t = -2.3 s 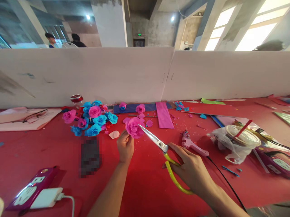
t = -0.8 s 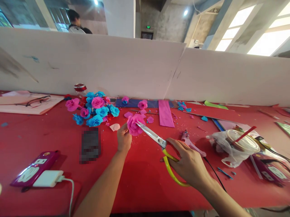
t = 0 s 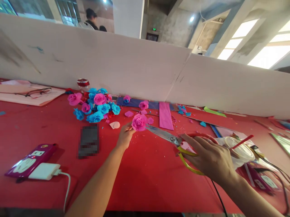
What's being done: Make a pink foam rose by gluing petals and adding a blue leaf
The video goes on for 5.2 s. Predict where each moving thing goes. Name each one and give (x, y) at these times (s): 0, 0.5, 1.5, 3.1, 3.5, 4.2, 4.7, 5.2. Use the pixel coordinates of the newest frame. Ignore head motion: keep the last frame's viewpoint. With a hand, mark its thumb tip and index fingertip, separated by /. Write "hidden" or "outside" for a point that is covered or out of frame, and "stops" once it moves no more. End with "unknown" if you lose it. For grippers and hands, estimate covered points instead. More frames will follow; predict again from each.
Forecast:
large pink foam rose: (140, 122) (141, 125) (142, 125) (146, 124) (147, 125) (147, 129) stops
scissors with yellow and red handles: (179, 143) (180, 142) (178, 142) (166, 120) stops
left hand: (140, 127)/(141, 124) (140, 128)/(142, 125) (140, 128)/(143, 126) (141, 129)/(142, 130) (143, 131)/(145, 132) (141, 133)/(144, 133) (142, 134)/(146, 131) (141, 133)/(143, 134)
right hand: (183, 150)/(182, 136) (185, 149)/(181, 135) (183, 148)/(180, 135) (155, 130)/(155, 129) (153, 130)/(154, 129) (157, 132)/(156, 131) (155, 133)/(154, 132) (154, 134)/(152, 134)

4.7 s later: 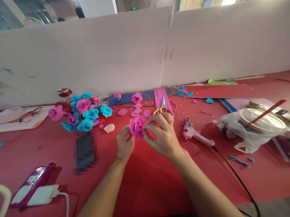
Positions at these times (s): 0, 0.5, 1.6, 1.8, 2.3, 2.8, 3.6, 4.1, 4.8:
large pink foam rose: (138, 127) (139, 126) (136, 128) (138, 128) (132, 127) (136, 123) (140, 124) (140, 124) (137, 125)
left hand: (135, 132)/(139, 129) (134, 132)/(137, 133) (132, 131)/(134, 130) (134, 130)/(136, 131) (133, 129)/(133, 134) (135, 128)/(137, 126) (135, 129)/(139, 128) (135, 130)/(140, 130) (132, 130)/(136, 128)
right hand: (146, 130)/(144, 129) (144, 131)/(141, 132) (140, 137)/(137, 136) (140, 136)/(138, 134) (153, 126)/(150, 129) (146, 129)/(143, 127) (144, 131)/(143, 131) (144, 131)/(141, 131) (141, 133)/(140, 134)

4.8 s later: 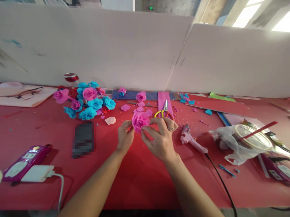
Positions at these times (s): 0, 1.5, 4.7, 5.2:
large pink foam rose: (140, 121) (142, 123) (133, 123) (136, 125)
right hand: (145, 130)/(143, 130) (146, 131)/(145, 129) (142, 129)/(140, 123) (145, 125)/(144, 127)

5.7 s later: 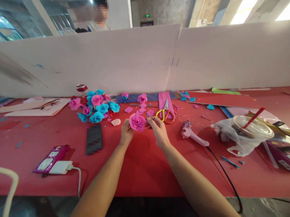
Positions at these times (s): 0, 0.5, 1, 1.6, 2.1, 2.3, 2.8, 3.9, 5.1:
large pink foam rose: (137, 122) (134, 120) (131, 117) (135, 117) (135, 121) (131, 113) (132, 115) (131, 118) (142, 116)
pink hot glue gun: (192, 134) (192, 134) (192, 134) (192, 134) (192, 134) (192, 134) (188, 133) (190, 133) (151, 126)
left hand: (136, 124)/(136, 124) (136, 123)/(136, 122) (135, 122)/(134, 123) (140, 124)/(137, 124) (137, 123)/(136, 123) (134, 120)/(136, 121) (132, 120)/(133, 124) (133, 121)/(133, 123) (140, 123)/(141, 128)
right hand: (148, 119)/(147, 121) (149, 120)/(148, 122) (146, 131)/(138, 131) (143, 124)/(145, 121) (177, 126)/(173, 121) (197, 142)/(195, 136) (195, 140)/(191, 132) (196, 137)/(195, 131) (151, 132)/(153, 134)

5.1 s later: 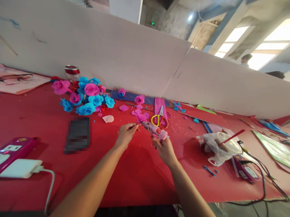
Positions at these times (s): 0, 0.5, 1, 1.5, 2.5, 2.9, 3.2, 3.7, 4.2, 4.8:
large pink foam rose: (142, 118) (143, 117) (142, 118) (139, 116) (137, 115) (138, 114) (140, 114) (145, 117) (143, 123) (147, 121)
pink hot glue gun: (156, 130) (157, 130) (163, 129) (181, 138) (183, 141) stops
left hand: (140, 124)/(139, 130) (140, 124)/(140, 129) (139, 125)/(139, 129) (135, 122)/(136, 125) (135, 122)/(136, 127) (135, 123)/(137, 125) (138, 123)/(138, 127) (144, 126)/(146, 125) (144, 129)/(145, 129) (143, 125)/(142, 125)
right hand: (152, 136)/(151, 138) (152, 135)/(150, 137) (158, 134)/(157, 132) (182, 142)/(179, 135) (140, 128)/(139, 120) (138, 130)/(137, 121) (140, 130)/(138, 120) (141, 126)/(142, 125) (146, 128)/(144, 128) (145, 128)/(144, 129)

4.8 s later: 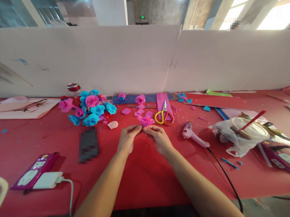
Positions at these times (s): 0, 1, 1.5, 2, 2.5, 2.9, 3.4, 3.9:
large pink foam rose: (146, 121) (144, 122) (144, 122) (148, 124) (141, 123) (135, 122) (134, 120) (102, 117)
right hand: (145, 129)/(144, 130) (144, 130)/(144, 131) (144, 129)/(145, 130) (150, 129)/(147, 128) (147, 130)/(144, 128) (144, 132)/(140, 127) (153, 125)/(152, 117) (171, 116)/(168, 124)

